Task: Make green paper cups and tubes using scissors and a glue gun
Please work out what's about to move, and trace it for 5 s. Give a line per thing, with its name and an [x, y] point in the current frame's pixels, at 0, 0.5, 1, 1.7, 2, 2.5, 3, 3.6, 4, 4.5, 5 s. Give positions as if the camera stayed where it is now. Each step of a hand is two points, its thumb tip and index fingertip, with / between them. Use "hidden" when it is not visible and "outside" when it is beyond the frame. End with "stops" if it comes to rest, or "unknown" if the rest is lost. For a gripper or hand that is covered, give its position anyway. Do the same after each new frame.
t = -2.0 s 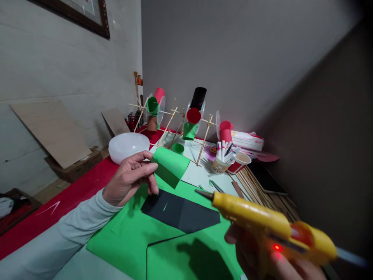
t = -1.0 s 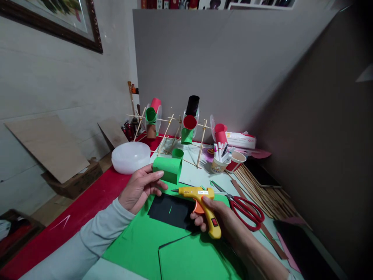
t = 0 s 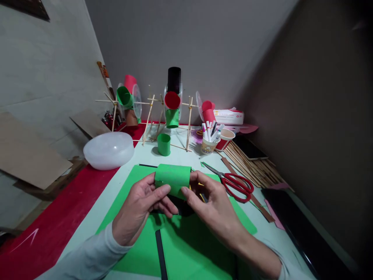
green paper tube: [173, 180] [178, 181] [179, 184] [179, 179] [187, 185] [186, 187] [184, 188] [179, 154] stops
left hand: [176, 185]/[172, 183] [177, 187]/[169, 188] [171, 180]/[164, 184] [167, 174]/[159, 183] [174, 180]/[169, 185] [181, 205]/[174, 166] [177, 197]/[176, 170] [165, 180]/[164, 162] [164, 179]/[163, 163] [161, 170]/[163, 165] [181, 160]/[192, 147]
right hand: [181, 189]/[186, 192] [188, 187]/[191, 188] [190, 183]/[193, 186] [185, 199]/[196, 151] [180, 202]/[192, 153] [179, 201]/[189, 159] [175, 198]/[182, 165] [175, 160]/[177, 141] [184, 159]/[184, 137] [213, 178]/[217, 190] [216, 183]/[216, 196]

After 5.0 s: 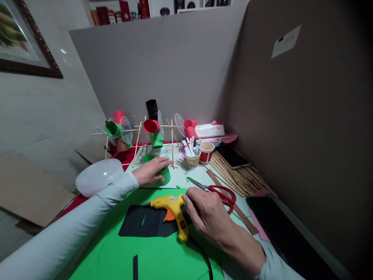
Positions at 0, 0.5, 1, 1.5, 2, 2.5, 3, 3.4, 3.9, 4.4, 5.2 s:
green paper tube: [163, 175] [163, 175] [162, 172] [168, 189] [168, 204] [171, 206] [170, 208] [169, 213] [175, 186] [174, 192] [179, 195]
left hand: [164, 178]/[174, 164] [170, 180]/[177, 162] [163, 175]/[161, 177] [167, 191]/[155, 194] [166, 207]/[164, 195] [172, 214]/[167, 192] [172, 214]/[167, 196] [176, 219]/[166, 194] [149, 188]/[153, 198] [163, 198]/[158, 204] [164, 202]/[167, 205]
right hand: [186, 197]/[188, 210] [183, 200]/[185, 210] [186, 198]/[188, 208] [173, 208]/[178, 178] [163, 226]/[165, 194] [162, 225]/[165, 201] [172, 213]/[175, 180] [172, 211]/[175, 211] [186, 193]/[187, 194] [179, 201]/[180, 198] [182, 197]/[183, 196]

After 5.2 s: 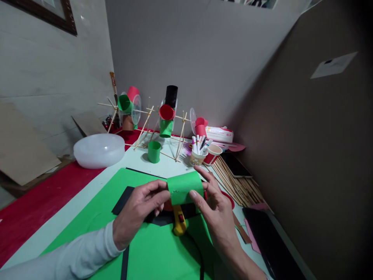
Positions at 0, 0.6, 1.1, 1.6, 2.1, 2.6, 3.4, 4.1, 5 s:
green paper tube: [185, 188] [177, 196] [192, 183] [189, 186] [191, 185] [185, 187] [188, 186] [190, 184] [187, 188]
left hand: [174, 191]/[173, 195] [170, 191]/[166, 208] [158, 173]/[154, 167] [165, 185]/[170, 186] [168, 186]/[171, 189] [168, 194]/[161, 209] [169, 191]/[168, 203] [170, 194]/[159, 211] [162, 182]/[144, 195]
right hand: [191, 190]/[191, 190] [181, 200]/[178, 198] [201, 184]/[200, 168] [198, 186]/[194, 173] [203, 179]/[195, 179] [198, 186]/[199, 187] [202, 184]/[206, 177] [204, 181]/[206, 175] [200, 184]/[201, 177]

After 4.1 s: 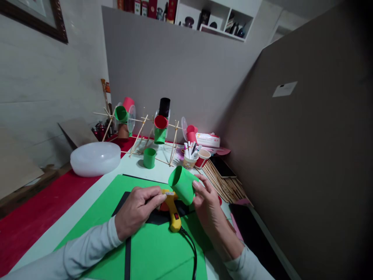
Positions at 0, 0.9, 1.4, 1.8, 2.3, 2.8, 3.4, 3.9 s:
green paper tube: [184, 185] [181, 188] [182, 187] [181, 188] [179, 189] [177, 187] [143, 198] [152, 190]
left hand: [167, 194]/[157, 210] [160, 184]/[144, 197] [153, 178]/[160, 179] [140, 182]/[142, 181] [93, 196]/[96, 201] [27, 211]/[7, 255] [48, 272]/outside [127, 199]/[131, 199]
right hand: [195, 181]/[197, 177] [192, 184]/[192, 178] [192, 183]/[193, 178] [191, 185]/[192, 178] [189, 188]/[191, 180] [189, 179]/[184, 173] [153, 191]/[158, 182] [162, 185]/[166, 177]

